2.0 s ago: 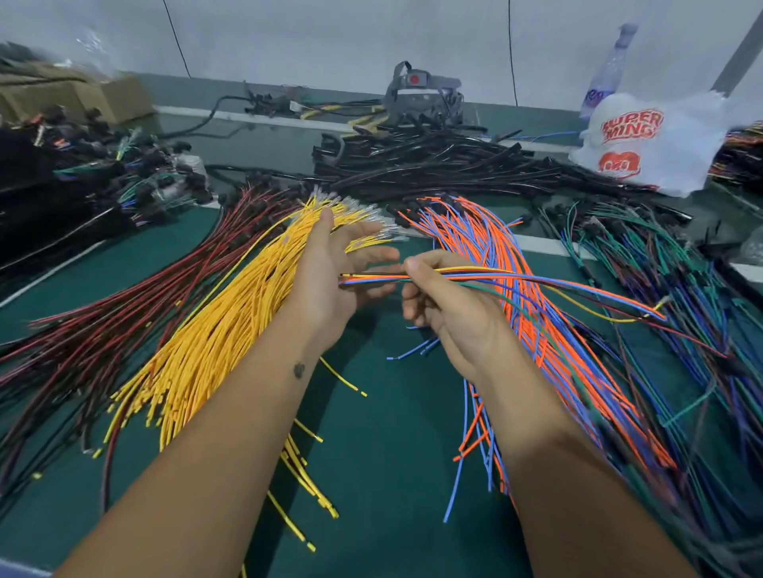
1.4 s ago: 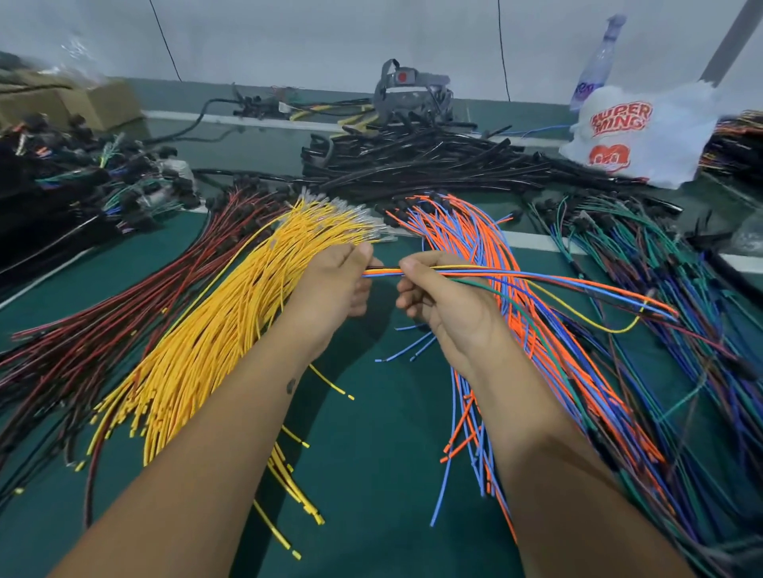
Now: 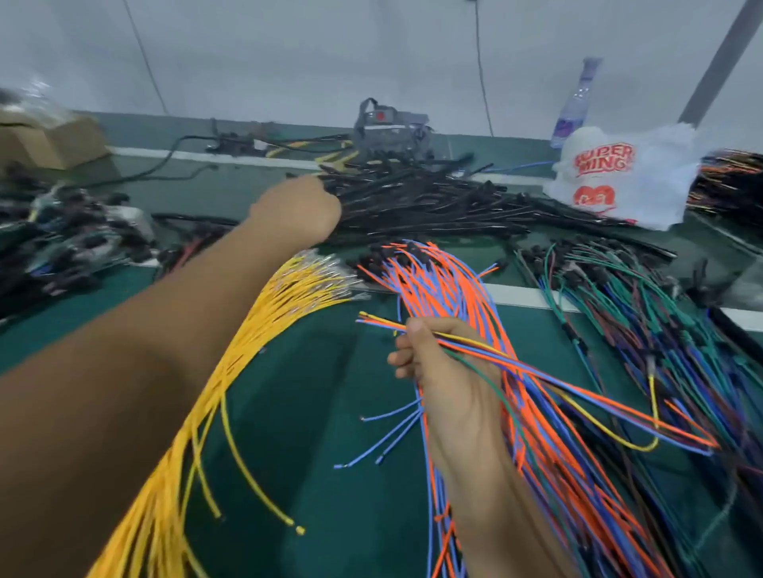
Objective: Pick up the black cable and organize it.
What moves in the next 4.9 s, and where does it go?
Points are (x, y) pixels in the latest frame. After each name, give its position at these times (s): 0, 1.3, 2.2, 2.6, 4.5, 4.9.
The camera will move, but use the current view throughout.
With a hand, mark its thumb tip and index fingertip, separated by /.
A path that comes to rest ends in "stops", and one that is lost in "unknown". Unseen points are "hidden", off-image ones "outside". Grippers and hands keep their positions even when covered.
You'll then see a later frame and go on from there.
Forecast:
multicolored wire bundle: (536, 377) (525, 363) (557, 373) (568, 373) (498, 346) (503, 352)
black cable sleeve: hidden (230, 232) (253, 306) (255, 301) (205, 309) (181, 344)
left hand: (322, 202)/(318, 218) (350, 316)/(300, 320) (368, 324)/(365, 316) (358, 307)/(359, 302) (328, 316)/(322, 303) (377, 350)/(378, 348)
right hand: (412, 322)/(406, 329) (405, 319)/(400, 325) (406, 322)/(405, 323) (408, 320)/(404, 321) (502, 296)/(462, 332) (456, 298)/(410, 332)

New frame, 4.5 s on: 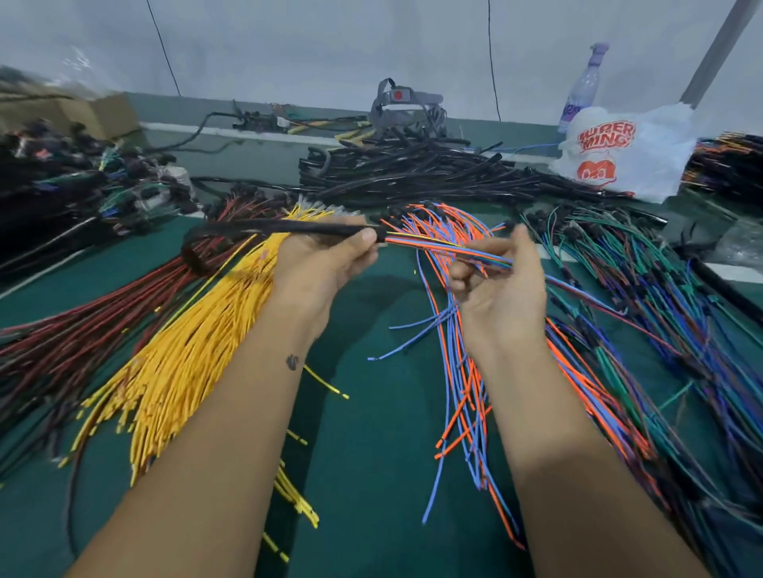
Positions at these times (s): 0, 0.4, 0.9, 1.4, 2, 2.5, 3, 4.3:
multicolored wire bundle: (507, 262) (511, 264) (433, 240) (451, 252) (431, 261) (425, 263) (420, 261) (404, 260)
black cable sleeve: (272, 226) (263, 241) (270, 255) (272, 255) (287, 250) (268, 279) (255, 271) (238, 299)
left hand: (367, 240)/(364, 226) (410, 259)/(413, 252) (370, 239)/(370, 231) (379, 242)/(382, 241) (415, 248)/(422, 262) (423, 266)/(403, 266) (396, 260)/(368, 261) (382, 263)/(379, 275)
right hand: (511, 224)/(478, 248) (473, 224)/(437, 247) (460, 231)/(437, 233) (496, 226)/(480, 246) (441, 225)/(424, 255) (431, 232)/(452, 251) (465, 234)/(450, 252) (421, 263)/(424, 253)

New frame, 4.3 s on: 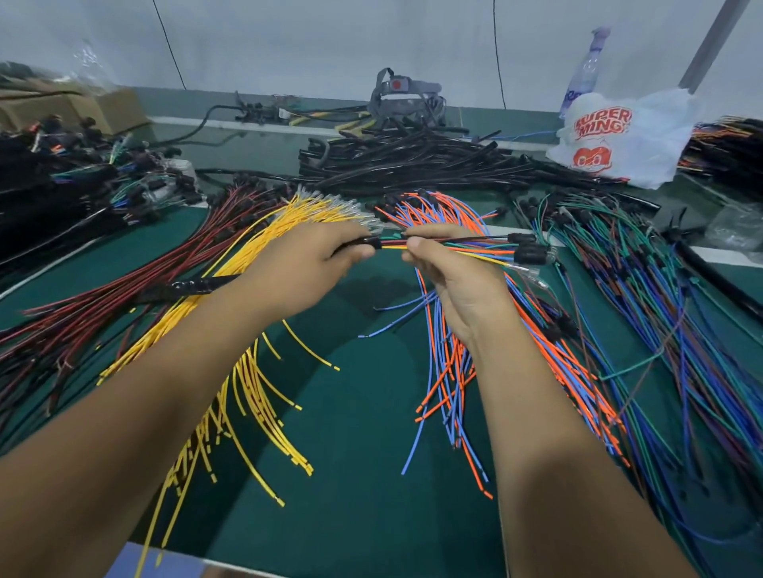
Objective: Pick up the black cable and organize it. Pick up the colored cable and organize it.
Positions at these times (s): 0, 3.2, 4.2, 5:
multicolored wire bundle: (391, 243) (238, 325) (235, 309) hidden
black cable sleeve: (238, 279) (238, 325) (235, 309) hidden
left hand: (370, 246)/(368, 258) (390, 254)/(372, 272) (377, 239)/(379, 234) outside
right hand: (408, 247)/(409, 236) (452, 222)/(428, 242) (411, 240)/(418, 226) (271, 255)/(261, 265)

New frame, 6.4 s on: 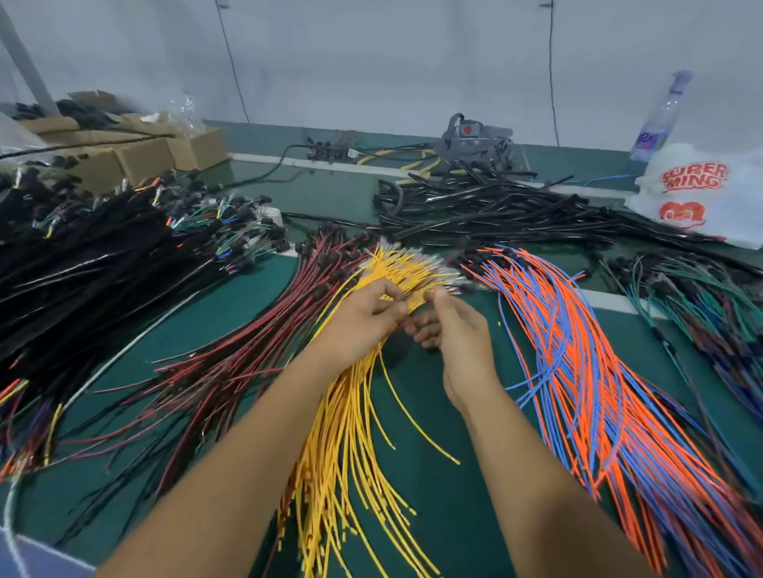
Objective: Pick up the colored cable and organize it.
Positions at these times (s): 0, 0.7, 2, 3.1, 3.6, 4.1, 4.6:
multicolored wire bundle: (411, 315) (427, 324) (542, 406) (516, 414) (485, 389) stops
left hand: (403, 303)/(401, 307) (402, 308)/(413, 319) (396, 285)/(392, 294) (535, 344)/(549, 360) (487, 308)/(511, 316) (479, 303)/(504, 312) (481, 301)/(507, 312)
right hand: (438, 290)/(421, 307) (445, 308)/(439, 316) (535, 322)/(519, 334) (537, 316)/(536, 332) (564, 297)/(556, 287) (595, 288)/(593, 294) (593, 297)/(606, 308)

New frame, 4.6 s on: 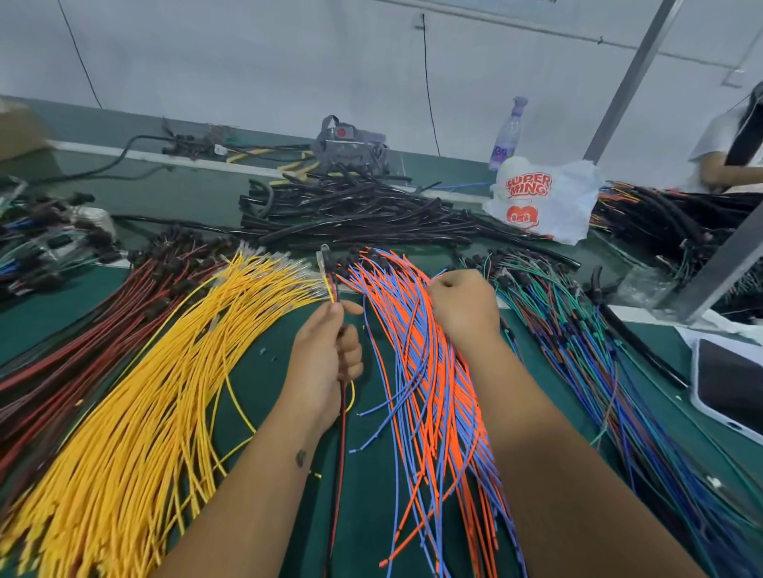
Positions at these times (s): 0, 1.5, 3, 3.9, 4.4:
multicolored wire bundle: (345, 399) (353, 418) (339, 407) (345, 425) (335, 431)
left hand: (335, 306)/(359, 315) (375, 324)/(394, 326) (338, 311)/(357, 331) (343, 320)/(360, 332) (325, 320)/(351, 314)
right hand: (443, 293)/(450, 303) (385, 295)/(394, 320) (504, 325)/(524, 323) (478, 283)/(474, 283) (333, 377)/(329, 370)

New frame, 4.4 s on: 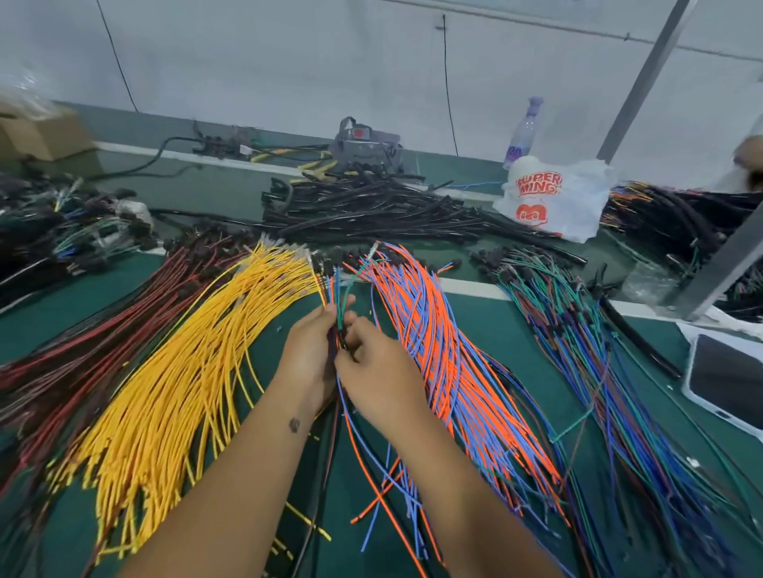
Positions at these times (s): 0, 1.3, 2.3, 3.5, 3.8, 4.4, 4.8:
multicolored wire bundle: (340, 399) (348, 392) (357, 378) (470, 302) (479, 296) (460, 295) (463, 292)
left hand: (334, 302)/(357, 297) (361, 299)/(385, 331) (402, 314)/(401, 340) (349, 318)/(325, 323) (352, 319)/(332, 335) (322, 310)/(336, 319) (330, 294)/(356, 292)
right hand: (339, 352)/(336, 345) (389, 272)/(371, 284) (418, 268)/(422, 304) (361, 289)/(351, 313) (355, 295)/(357, 316) (354, 299)/(348, 307) (352, 308)/(352, 310)

